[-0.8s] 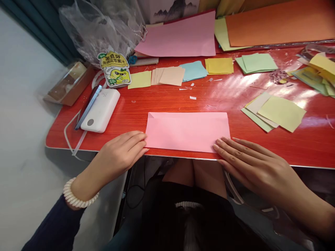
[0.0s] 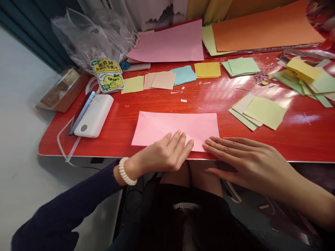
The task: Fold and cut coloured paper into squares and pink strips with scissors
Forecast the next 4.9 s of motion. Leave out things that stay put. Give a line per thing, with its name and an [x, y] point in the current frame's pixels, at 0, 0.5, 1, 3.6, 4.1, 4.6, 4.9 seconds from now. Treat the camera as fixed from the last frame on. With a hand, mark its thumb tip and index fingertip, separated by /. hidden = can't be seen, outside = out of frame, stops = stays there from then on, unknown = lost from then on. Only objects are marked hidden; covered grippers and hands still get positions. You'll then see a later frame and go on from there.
pink paper sheet: [176, 130] [179, 140] [185, 112] [159, 88] [153, 87] [147, 84] [146, 84]
left hand: [185, 150]/[193, 141] [173, 161]/[189, 157] [169, 146]/[175, 122] [181, 131]/[179, 127] [177, 129]/[175, 122] [177, 128]/[173, 120] [177, 128]/[174, 127]
right hand: [212, 167]/[204, 147] [202, 138]/[197, 142] [203, 136]/[194, 137] unknown

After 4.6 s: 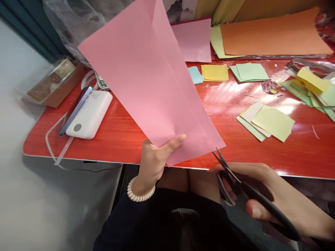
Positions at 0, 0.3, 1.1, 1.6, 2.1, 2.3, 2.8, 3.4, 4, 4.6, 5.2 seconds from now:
pink paper sheet: [154, 84] [153, 84] [153, 84] [154, 86] [155, 87] [155, 89] [159, 96] [161, 100] [166, 105] [170, 109] [172, 114]
black-handled scissors: hidden [237, 181] [231, 175] [230, 172] [228, 170] [228, 170] [227, 171] [227, 173] [228, 174] [229, 175] [230, 176]
left hand: [184, 136]/[180, 126] [186, 136]/[182, 134] [186, 137]/[182, 139] [185, 135]/[182, 132] [185, 136]/[182, 133] [185, 135]/[183, 132] [185, 139]/[181, 131] [185, 142]/[183, 136] [187, 147]/[186, 140] [189, 150]/[187, 144] [191, 154]/[190, 150]

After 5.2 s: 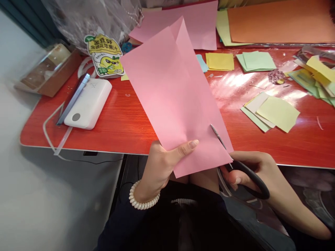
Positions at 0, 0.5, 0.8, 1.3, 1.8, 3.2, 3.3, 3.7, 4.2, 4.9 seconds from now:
pink paper sheet: [177, 101] [176, 103] [178, 105] [178, 104] [182, 116] [188, 120] [189, 123] [187, 122] [185, 120] [184, 120]
black-handled scissors: [234, 164] [234, 164] [236, 164] [237, 165] [238, 165] [246, 168] [245, 169] [243, 169] [241, 168] [237, 166]
left hand: [196, 142]/[194, 139] [197, 145]/[195, 141] [198, 146]/[196, 144] [199, 146]/[196, 143] [200, 146]/[198, 146] [211, 159]/[206, 145] [212, 159]/[206, 146] [210, 160]/[205, 145] [210, 162]/[205, 149] [206, 161]/[198, 151]
right hand: [216, 178]/[235, 184] [215, 177]/[235, 183] [214, 175]/[233, 183] [216, 178]/[231, 182] [232, 182]/[226, 182] [237, 183]/[235, 180] [234, 183]/[236, 181] [230, 182]/[234, 183] [231, 179]/[229, 182] [226, 176]/[230, 182]

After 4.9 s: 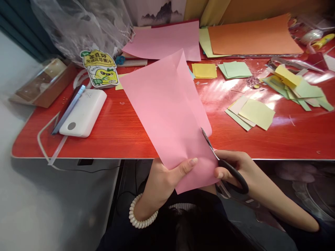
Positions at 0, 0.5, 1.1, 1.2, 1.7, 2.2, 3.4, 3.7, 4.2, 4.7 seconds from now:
pink paper sheet: [173, 123] [173, 126] [175, 130] [175, 131] [178, 135] [179, 137] [183, 141] [184, 142] [187, 145] [187, 149]
black-handled scissors: [221, 162] [218, 162] [219, 160] [219, 160] [220, 159] [219, 159] [220, 156] [219, 156] [218, 151] [218, 150]
left hand: [195, 160]/[188, 151] [194, 159]/[190, 150] [197, 161]/[192, 151] [197, 160]/[192, 150] [200, 163]/[197, 156] [200, 166]/[198, 154] [205, 170]/[203, 158] [205, 171]/[204, 161] [207, 169]/[205, 160] [208, 171]/[206, 162]
right hand: [209, 170]/[218, 177] [204, 173]/[221, 178] [205, 169]/[221, 178] [204, 169]/[219, 177] [204, 168]/[219, 177] [203, 167]/[216, 174] [203, 164]/[226, 173] [201, 163]/[225, 170] [201, 158]/[213, 167] [201, 156]/[214, 165]

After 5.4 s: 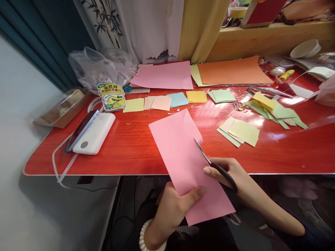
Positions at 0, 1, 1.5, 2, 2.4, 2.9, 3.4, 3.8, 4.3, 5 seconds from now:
pink paper sheet: [188, 166] [191, 169] [193, 170] [193, 172] [194, 172] [194, 173] [194, 173] [195, 174] [194, 175] [196, 177]
left hand: [206, 186]/[204, 179] [211, 190]/[208, 180] [213, 192]/[209, 182] [214, 195]/[211, 185] [214, 195]/[210, 185] [215, 197]/[211, 187] [215, 196]/[211, 186] [215, 196]/[211, 187] [215, 198]/[210, 188] [215, 201]/[212, 191]
right hand: [199, 170]/[219, 179] [200, 168]/[219, 176] [200, 168]/[218, 175] [201, 167]/[221, 174] [200, 166]/[222, 173] [200, 165]/[222, 172] [201, 164]/[222, 173] [201, 163]/[222, 173] [200, 165]/[218, 174] [201, 164]/[216, 174]

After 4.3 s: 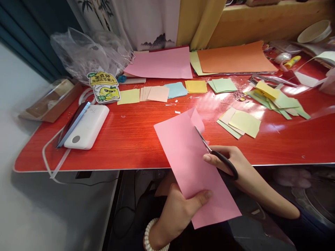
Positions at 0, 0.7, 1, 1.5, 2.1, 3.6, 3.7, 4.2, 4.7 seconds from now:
pink paper sheet: [193, 168] [194, 170] [194, 171] [195, 173] [196, 173] [197, 176] [197, 176] [197, 177] [199, 180]
black-handled scissors: [214, 153] [214, 152] [213, 152] [213, 151] [212, 149] [211, 148] stops
left hand: [214, 190]/[209, 180] [214, 194]/[210, 184] [214, 195]/[210, 185] [215, 196]/[211, 186] [215, 197]/[210, 184] [216, 201]/[214, 196] [215, 201]/[214, 195] [215, 202]/[213, 196] [218, 205]/[214, 193]
right hand: [199, 158]/[218, 167] [199, 157]/[215, 167] [198, 157]/[214, 166] [199, 157]/[209, 165] [197, 156]/[209, 163] [197, 153]/[215, 162] [197, 153]/[215, 162] [196, 152]/[214, 161] [196, 153]/[217, 161]

